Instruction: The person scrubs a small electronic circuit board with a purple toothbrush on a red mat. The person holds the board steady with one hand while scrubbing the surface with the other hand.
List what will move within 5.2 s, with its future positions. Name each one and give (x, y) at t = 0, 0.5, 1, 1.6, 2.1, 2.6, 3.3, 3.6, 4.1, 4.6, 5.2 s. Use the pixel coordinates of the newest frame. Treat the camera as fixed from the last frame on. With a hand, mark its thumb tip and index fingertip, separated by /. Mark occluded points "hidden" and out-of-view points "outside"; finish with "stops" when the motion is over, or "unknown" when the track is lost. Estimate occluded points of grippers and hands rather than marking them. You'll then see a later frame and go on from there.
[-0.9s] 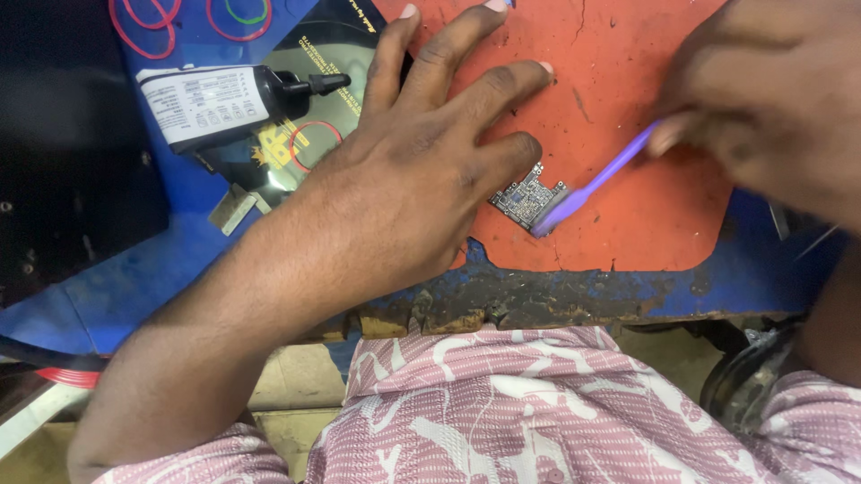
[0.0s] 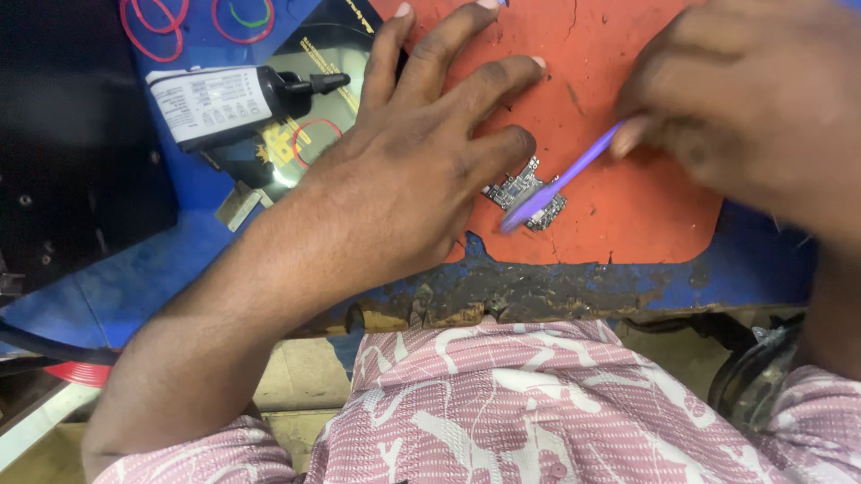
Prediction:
purple toothbrush: (581, 164) (579, 142) (584, 139) (584, 149) (587, 171) (617, 141) (599, 128) (597, 128) (605, 138) (631, 118) (587, 128)
small circuit board: (526, 196) (526, 196) (526, 196) (526, 196) (526, 196) (526, 196) (526, 196) (526, 196) (534, 197) (548, 173) (549, 172)
left hand: (463, 192)/(512, 162) (463, 196)/(508, 160) (461, 199)/(505, 163) (465, 192)/(510, 161) (465, 192)/(508, 169) (472, 185)/(506, 164) (470, 190)/(517, 156) (475, 187)/(516, 157) (463, 203)/(499, 159) (497, 214)/(492, 149) (494, 210)/(505, 161)
right hand: (636, 137)/(651, 111) (634, 105)/(645, 91) (661, 88)/(660, 93) (656, 108)/(655, 97) (662, 143)/(657, 127) (650, 102)/(658, 97) (637, 90)/(643, 86) (618, 89)/(636, 82) (662, 107)/(680, 82) (691, 89)/(715, 71) (652, 102)/(683, 81)

